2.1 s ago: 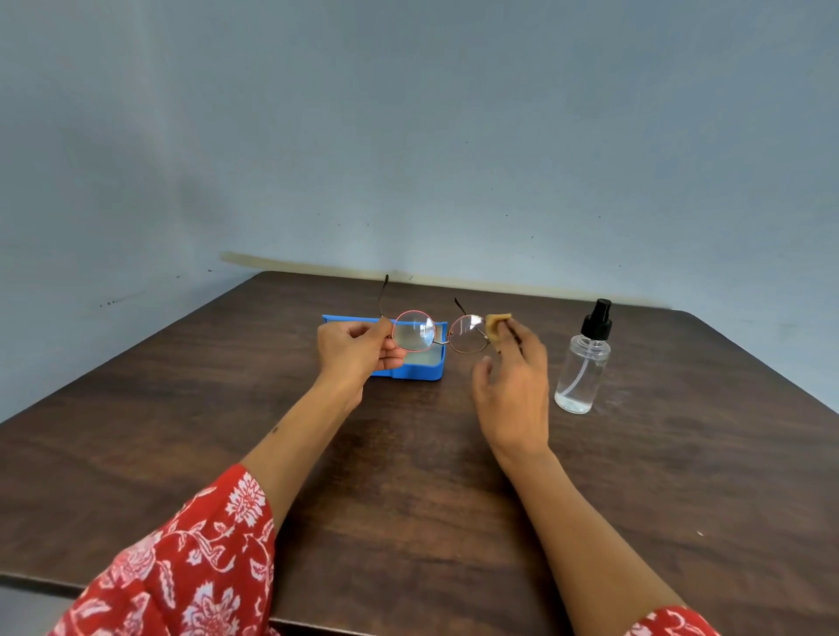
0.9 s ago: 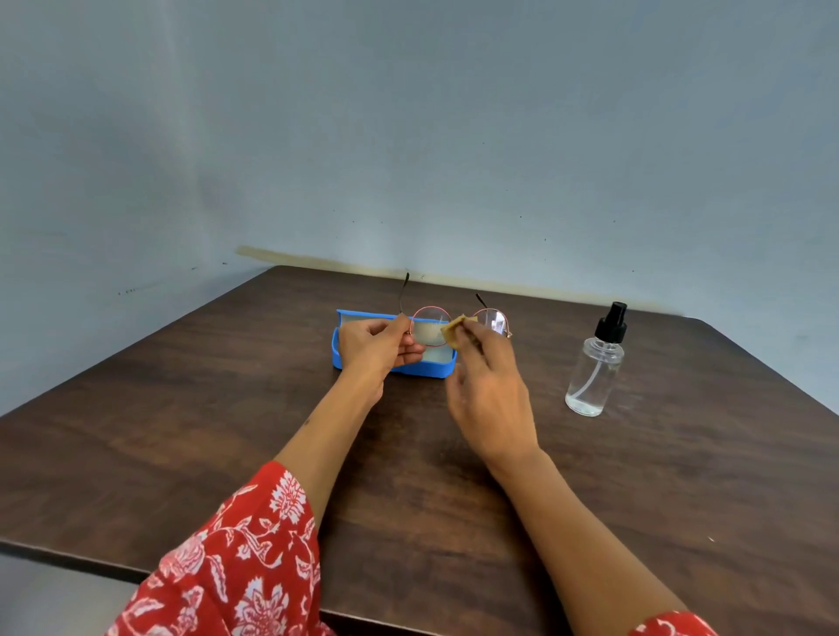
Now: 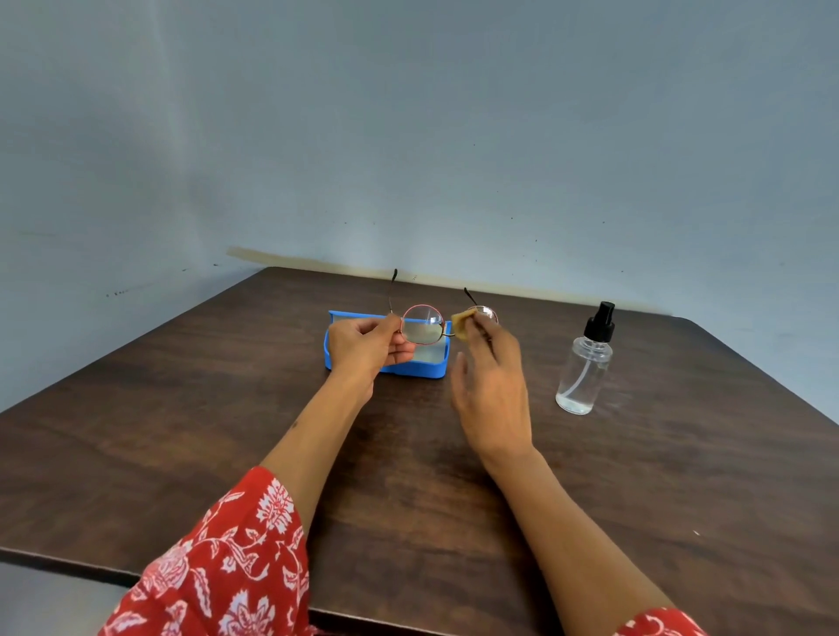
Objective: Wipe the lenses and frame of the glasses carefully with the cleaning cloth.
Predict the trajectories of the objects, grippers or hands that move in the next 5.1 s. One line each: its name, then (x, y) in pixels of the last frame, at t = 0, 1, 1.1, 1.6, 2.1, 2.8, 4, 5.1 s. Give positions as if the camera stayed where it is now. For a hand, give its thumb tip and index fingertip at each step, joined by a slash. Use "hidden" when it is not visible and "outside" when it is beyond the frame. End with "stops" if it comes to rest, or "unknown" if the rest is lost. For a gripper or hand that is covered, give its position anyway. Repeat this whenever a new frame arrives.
yellow cleaning cloth: (461, 324) (472, 324) (503, 322) (498, 316) (495, 321) (463, 326) (455, 328) (486, 317)
right hand: (466, 353)/(467, 316) (488, 353)/(481, 317) (514, 350)/(511, 315) (509, 350)/(503, 314) (504, 349)/(497, 317) (475, 351)/(467, 322) (467, 358)/(457, 327) (493, 348)/(484, 315)

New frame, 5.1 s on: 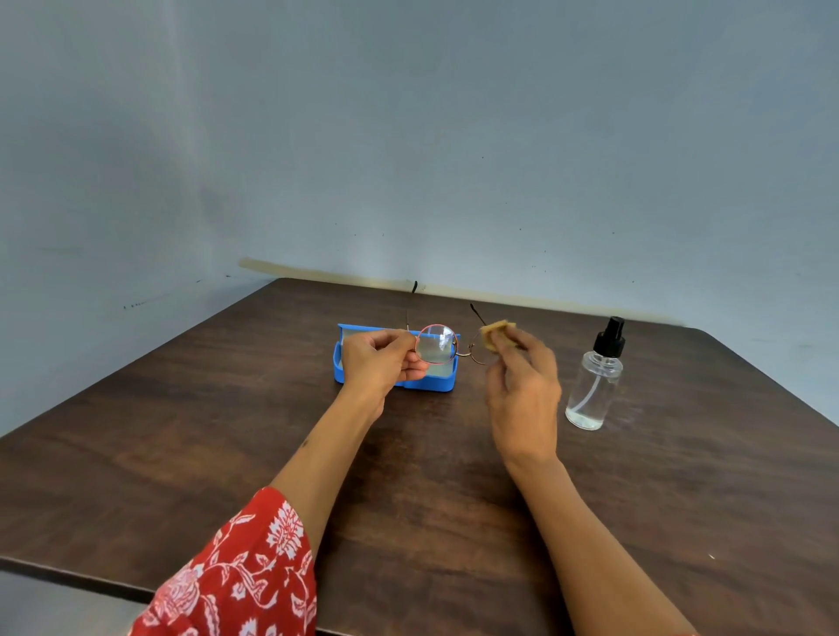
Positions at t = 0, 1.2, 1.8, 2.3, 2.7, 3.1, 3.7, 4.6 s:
yellow cleaning cloth: (494, 333) (480, 338) (483, 331) (496, 335) (482, 337) (469, 345) (486, 345) (469, 344)
right hand: (501, 363)/(492, 331) (484, 361)/(476, 332) (490, 361)/(480, 333) (502, 359)/(497, 331) (486, 361)/(481, 333) (473, 368)/(468, 340) (490, 367)/(485, 342) (474, 368)/(470, 343)

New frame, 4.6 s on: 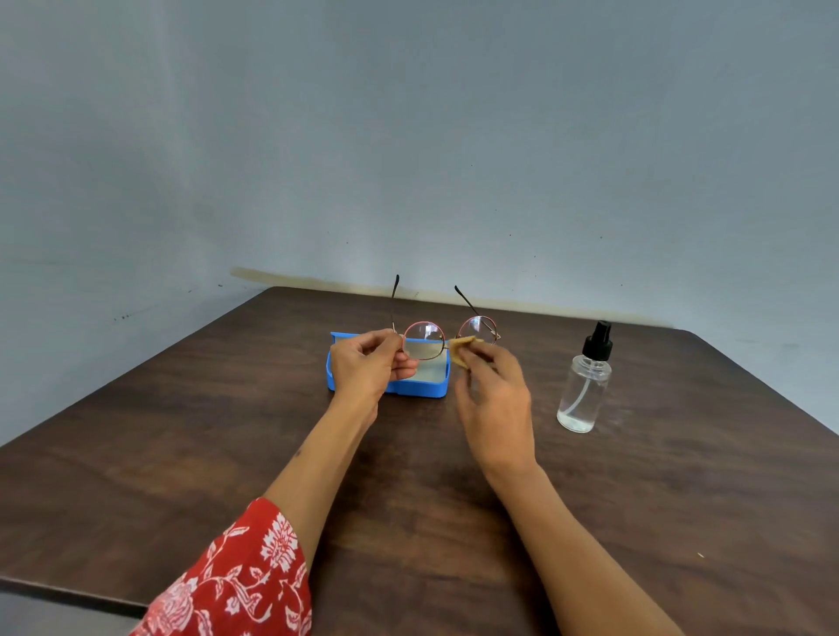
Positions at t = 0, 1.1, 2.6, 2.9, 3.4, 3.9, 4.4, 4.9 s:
metal-framed glasses: (451, 342) (457, 349) (448, 388) (448, 392) (445, 406) (449, 405) stops
yellow cleaning cloth: (460, 350) (504, 343) (494, 378) (486, 377) (500, 368) (516, 350) (517, 336) (521, 331)
left hand: (400, 340)/(402, 337) (403, 341)/(406, 340) (390, 362)/(390, 358) (393, 372)/(389, 365) (398, 395)/(401, 383) (402, 390)/(410, 385) stops
right hand: (466, 375)/(461, 349) (502, 367)/(505, 338) (513, 368)/(500, 382) (486, 377)/(499, 369) (499, 370)/(507, 353) (510, 351)/(522, 337) (509, 341)/(521, 327) (514, 335)/(525, 321)

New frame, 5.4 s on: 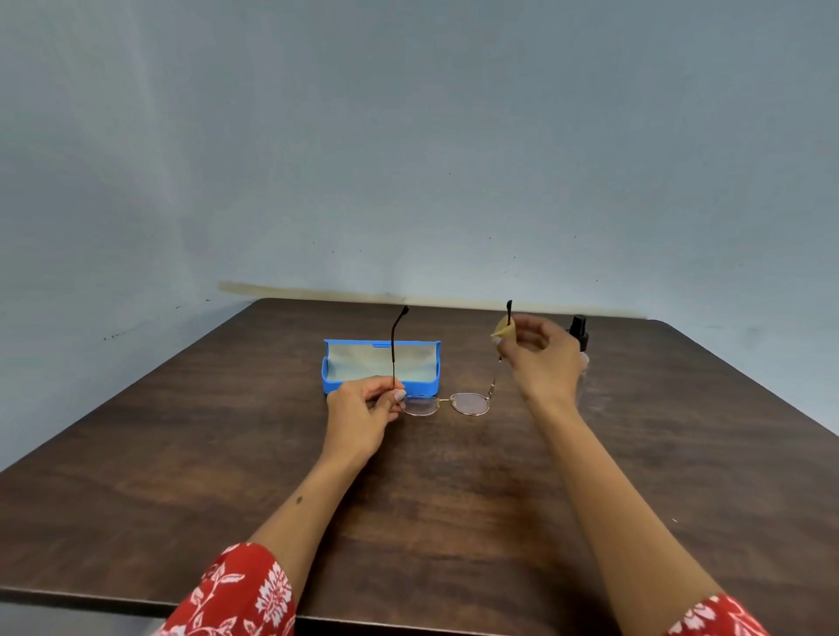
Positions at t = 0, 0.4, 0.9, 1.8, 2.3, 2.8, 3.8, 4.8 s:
yellow cleaning cloth: (503, 332) (503, 331) (505, 322) (499, 345) (498, 343) (500, 343) (398, 371) (399, 341)
right hand: (499, 334)/(507, 323) (497, 339)/(508, 323) (498, 331)/(510, 311) (495, 349)/(503, 335) (496, 348)/(501, 335) (493, 351)/(500, 339) (392, 375)/(400, 359) (395, 336)/(399, 337)

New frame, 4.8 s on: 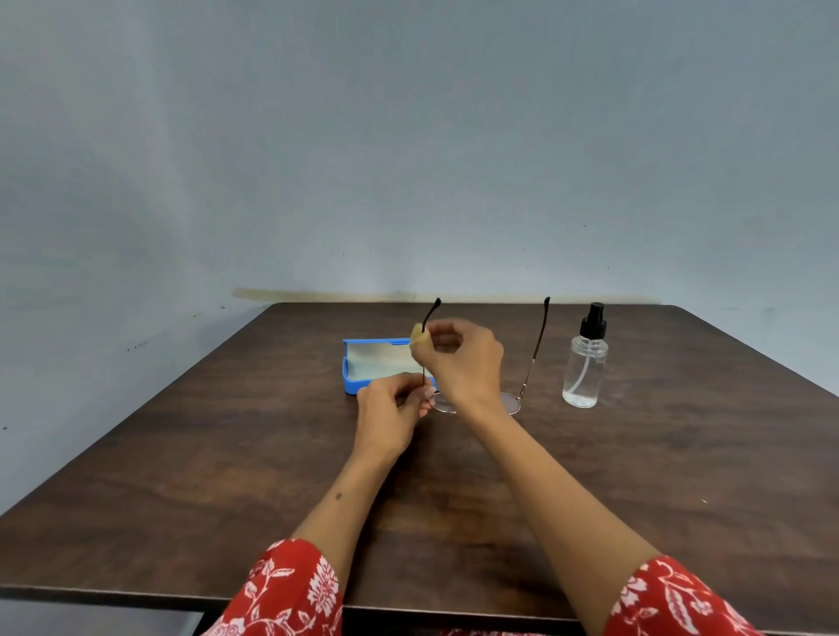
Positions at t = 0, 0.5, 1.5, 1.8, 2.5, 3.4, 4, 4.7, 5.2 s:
yellow cleaning cloth: (419, 337) (419, 319) (422, 317) (425, 328) (422, 341) (418, 338) (421, 362) (436, 303) (541, 379)
right hand: (416, 332)/(420, 333) (416, 319)/(422, 318) (419, 318)/(424, 315) (423, 324)/(427, 324) (419, 342)/(423, 335) (415, 340)/(419, 335) (419, 366)/(422, 356) (431, 302)/(439, 299) (538, 381)/(541, 373)

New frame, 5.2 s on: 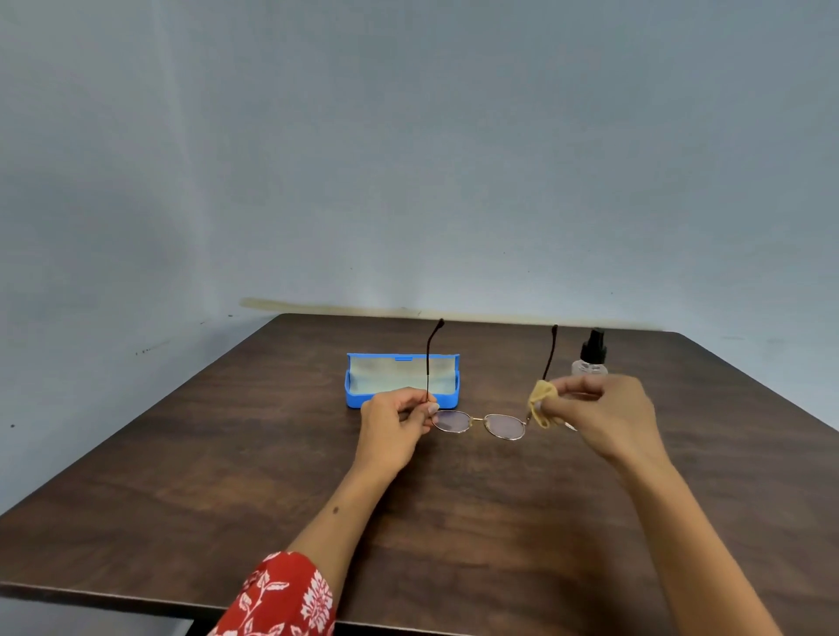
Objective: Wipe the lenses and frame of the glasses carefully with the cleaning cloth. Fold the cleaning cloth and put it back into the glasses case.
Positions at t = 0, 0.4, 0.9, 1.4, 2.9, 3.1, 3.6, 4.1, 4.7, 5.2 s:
metal-framed glasses: (478, 420) (529, 436) (548, 451) stops
yellow cleaning cloth: (541, 401) (576, 426) (592, 441) (564, 462) (400, 479) (399, 463) (342, 455) (395, 378) (403, 385) (402, 390)
left hand: (433, 404)/(440, 401) (480, 419)/(484, 417) (505, 436)/(500, 430) (491, 433)/(487, 419) (418, 453)/(395, 460) (376, 457)/(364, 476) (294, 455)/(301, 445) (352, 368)/(343, 373) (364, 379)/(362, 383) (353, 384)/(355, 377)
right hand: (539, 403)/(541, 396) (572, 431)/(574, 421) (588, 446)/(589, 432) (564, 482)/(563, 430) (418, 433)/(414, 442) (413, 428)/(412, 434) (384, 466)/(392, 462) (447, 363)/(447, 370) (449, 375)/(450, 374) (451, 383)/(446, 376)

